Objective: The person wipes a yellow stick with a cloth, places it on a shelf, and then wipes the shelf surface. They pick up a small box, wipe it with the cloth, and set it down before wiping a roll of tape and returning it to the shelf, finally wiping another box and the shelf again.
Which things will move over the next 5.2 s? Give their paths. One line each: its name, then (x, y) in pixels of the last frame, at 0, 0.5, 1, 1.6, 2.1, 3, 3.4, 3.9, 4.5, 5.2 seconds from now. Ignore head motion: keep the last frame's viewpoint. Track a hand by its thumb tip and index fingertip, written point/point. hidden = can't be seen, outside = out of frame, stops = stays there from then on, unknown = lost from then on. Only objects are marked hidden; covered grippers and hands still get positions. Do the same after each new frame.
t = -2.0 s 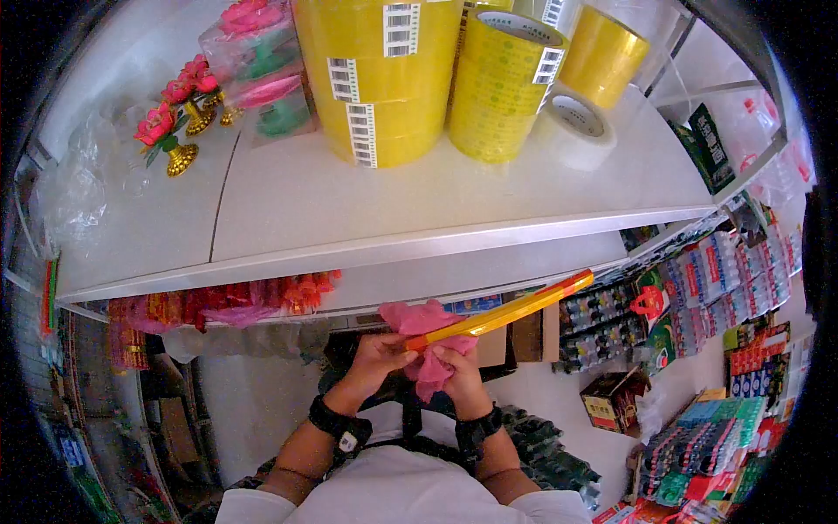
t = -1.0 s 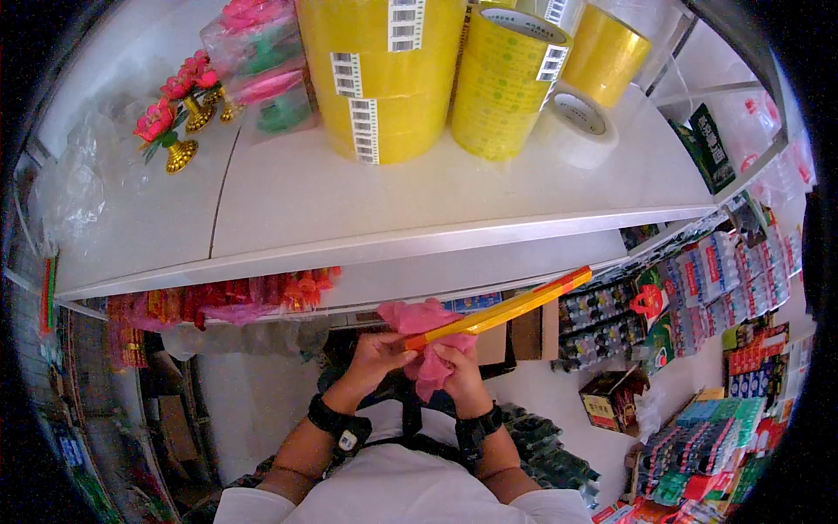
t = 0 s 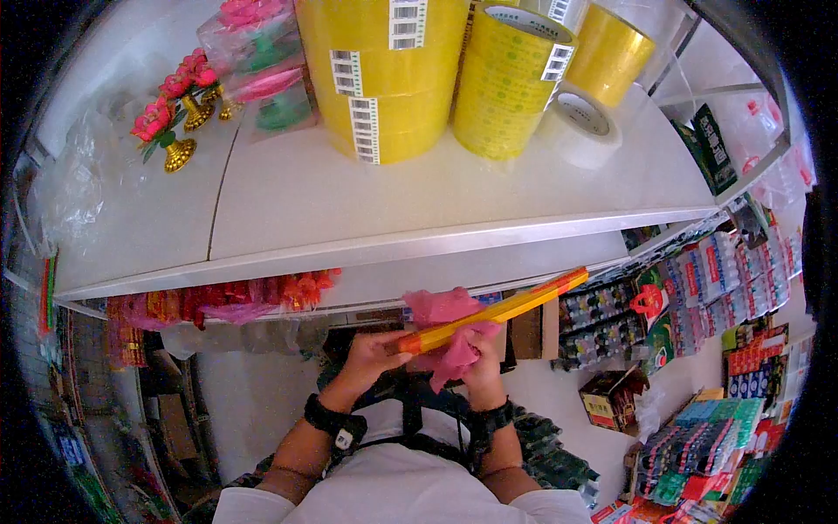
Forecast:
long yellow incense stick pack: (490, 316) (489, 315) (487, 316) (467, 328) (454, 331) (461, 336) (449, 333) stops
pink cloth: (448, 333) (450, 333) (455, 332) (498, 320) (520, 319) (523, 324) (509, 319) (498, 320) stops
left hand: (411, 356)/(411, 332) (409, 357)/(410, 332) (408, 358)/(408, 331) (375, 360)/(378, 335) (356, 361)/(358, 335) (353, 345)/(360, 336) (338, 349)/(341, 333) (331, 355)/(331, 333) (342, 340)/(351, 340) (335, 345)/(343, 337)
right hand: (466, 336)/(462, 321) (470, 331)/(469, 317) (476, 330)/(473, 314) (522, 320)/(518, 311) (550, 318)/(543, 303) (531, 335)/(543, 319) (523, 328)/(520, 315) (513, 323)/(508, 314) (552, 313)/(524, 287) (537, 312)/(519, 294)

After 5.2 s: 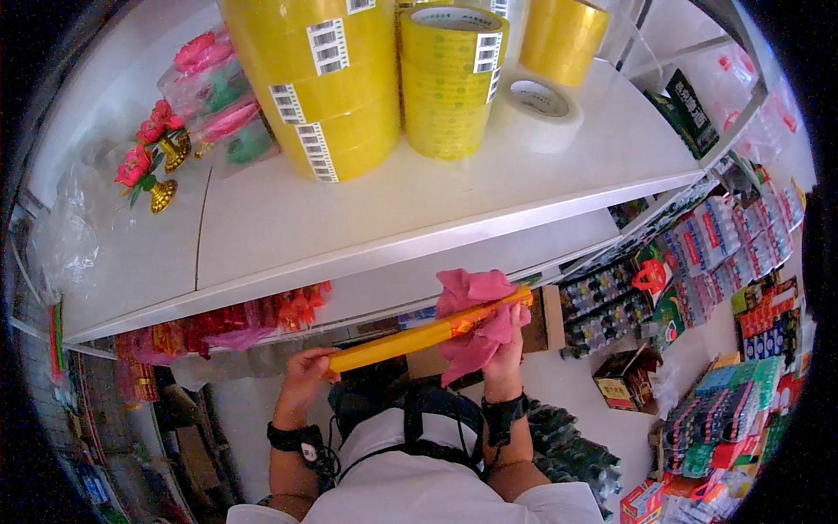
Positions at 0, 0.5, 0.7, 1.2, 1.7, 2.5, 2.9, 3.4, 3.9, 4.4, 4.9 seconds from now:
long yellow incense stick pack: (432, 334) (437, 326) (427, 333) (422, 315) (275, 359) hidden hidden hidden hidden hidden hidden
long yellow incense stick pack: hidden hidden hidden hidden hidden hidden hidden hidden hidden (197, 351) (355, 357)
pink cloth: (478, 321) (417, 340) (468, 318) (376, 353) (349, 380) (328, 361) (315, 349) (300, 344) (295, 347) (359, 345) (421, 320)
left hand: (326, 359)/(333, 351) (343, 368)/(344, 350) (342, 376)/(340, 353) (355, 377)/(360, 358) (227, 397)/(236, 387) (166, 346)/(165, 346) (168, 335)/(163, 333) (172, 336)/(157, 334) (162, 330)/(157, 325) (189, 404)/(197, 397) (291, 397)/(302, 387)
right hand: (521, 306)/(501, 290) (444, 329)/(438, 311) (506, 310)/(485, 296) (397, 354)/(386, 340) (346, 349)/(341, 350) (341, 336)/(327, 318) (333, 336)/(320, 319) (314, 322)/(301, 306) (306, 326)/(288, 313) (377, 343)/(371, 316) (443, 339)/(437, 312)

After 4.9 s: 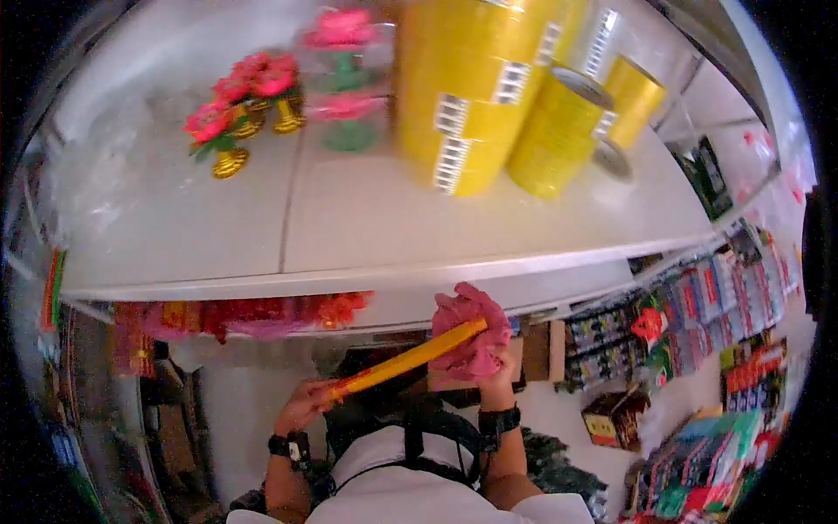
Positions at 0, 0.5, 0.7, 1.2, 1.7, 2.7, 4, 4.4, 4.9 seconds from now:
long yellow incense stick pack: (403, 362) (456, 363) (466, 357) (503, 326) (519, 345) (501, 331) (175, 322) hidden hidden
pink cloth: (470, 333) (532, 338) (529, 336) (446, 347) (473, 350) (451, 348) (421, 357) (388, 361) (386, 365)
left hand: (329, 395)/(338, 385) (375, 389)/(376, 365) (387, 384)/(387, 358) (429, 380)/(430, 358) (417, 369)/(420, 354) (418, 380)/(420, 359) (189, 366)/(184, 358) (175, 311)/(174, 306) (181, 302)/(185, 296)
right hand: (491, 352)/(483, 327) (543, 346)/(543, 327) (542, 342)/(539, 323) (457, 360)/(452, 339) (481, 363)/(474, 352) (461, 353)/(457, 338) (423, 348)/(419, 335) (393, 351)/(390, 332) (393, 356)/(381, 332)

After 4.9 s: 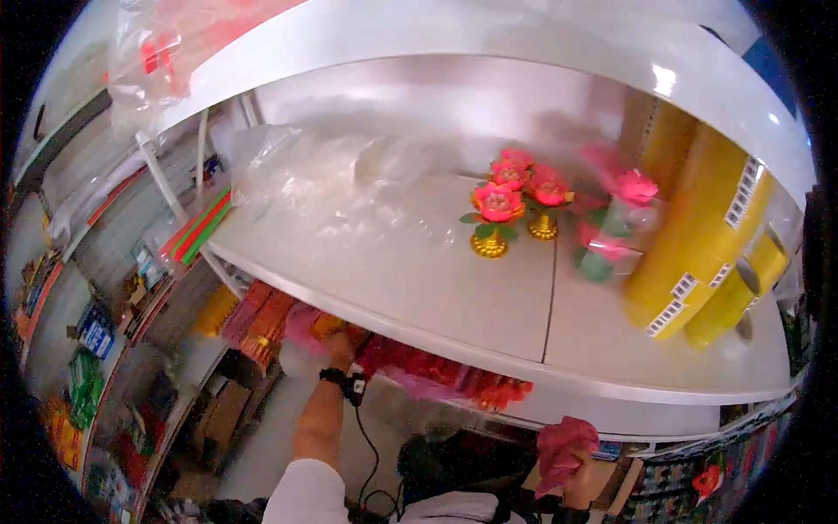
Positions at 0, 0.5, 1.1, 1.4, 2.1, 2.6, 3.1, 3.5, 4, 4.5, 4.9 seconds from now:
pink cloth: (566, 451) (546, 448) (538, 423) (551, 441) (615, 416) (622, 418) (665, 414) (677, 399) (679, 409) (673, 428) (700, 414)
left hand: (352, 328)/(356, 325) (332, 323)/(329, 322) (503, 407)/(500, 380) (543, 422)/(547, 414) (595, 409)/(603, 391) (609, 421)/(623, 405) (653, 409)/(668, 395) (669, 386)/(683, 374) (666, 407)/(681, 394) (654, 434)/(668, 422) (686, 420)/(699, 405)
right hand: (577, 444)/(569, 426) (557, 452)/(546, 422) (549, 434)/(548, 416) (564, 446)/(558, 437) (619, 422)/(632, 411) (619, 423)/(633, 418) (663, 416)/(675, 411) (680, 400)/(689, 394) (676, 407)/(682, 401) (670, 435)/(679, 427) (696, 424)/(707, 418)

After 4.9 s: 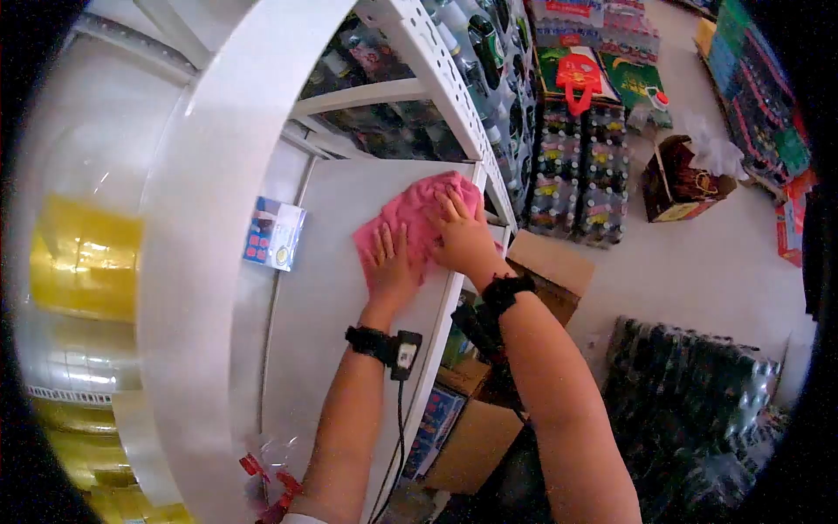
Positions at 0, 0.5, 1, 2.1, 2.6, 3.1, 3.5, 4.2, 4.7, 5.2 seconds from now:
pink cloth: (419, 227) (429, 204) (415, 330) outside outside outside outside outside outside outside
blue and white box: (423, 452) (423, 452) (423, 452) (423, 452) (423, 452) (423, 452) (423, 452) (423, 452) (423, 452) (436, 429)
left hand: (424, 260)/(400, 225) (419, 234)/(405, 205) (411, 360)/(396, 331) outside outside outside outside outside outside outside
right hand: (434, 245)/(428, 211) (438, 214)/(435, 188) (418, 352)/(415, 329) outside outside outside outside outside (422, 477)/(423, 473) (425, 449)/(428, 444)

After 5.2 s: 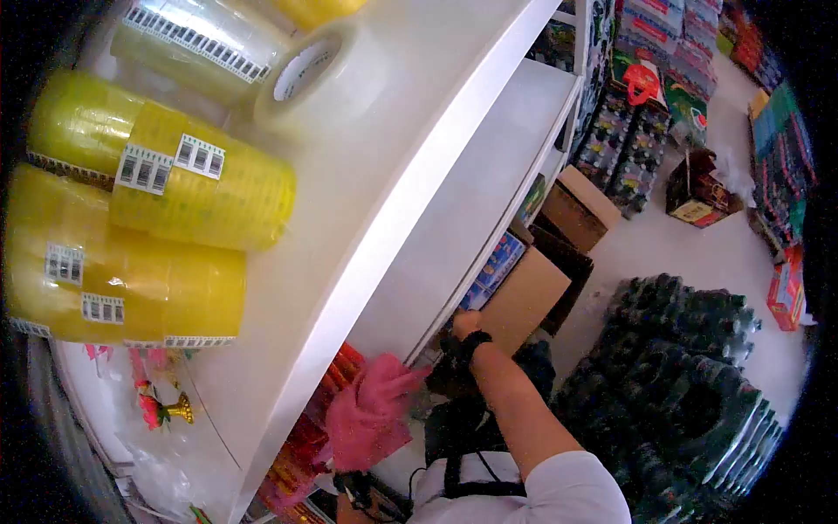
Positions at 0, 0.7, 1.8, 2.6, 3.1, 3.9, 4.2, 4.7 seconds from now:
pink cloth: (372, 413) (372, 412) (409, 413) (419, 396) (408, 390) (415, 396) (425, 403) (392, 472)
blue and white box: (473, 297) (475, 318) (442, 397) (412, 440) (392, 466) (439, 392) (436, 366) (402, 482)
left hand: (403, 401)/(408, 382) (406, 399)/(412, 372) (387, 376)/(386, 363) (469, 419)/(442, 382) (380, 366)/(387, 349) (412, 380)/(399, 348) (415, 392)/(406, 359) (385, 458)/(405, 418)
right hand: (456, 318)/(459, 314) (483, 322)/(485, 320) (504, 408)/(480, 375) (453, 440)/(445, 396) (451, 465)/(425, 410) (474, 368)/(470, 335) (479, 353)/(488, 309) (467, 415)/(447, 345)

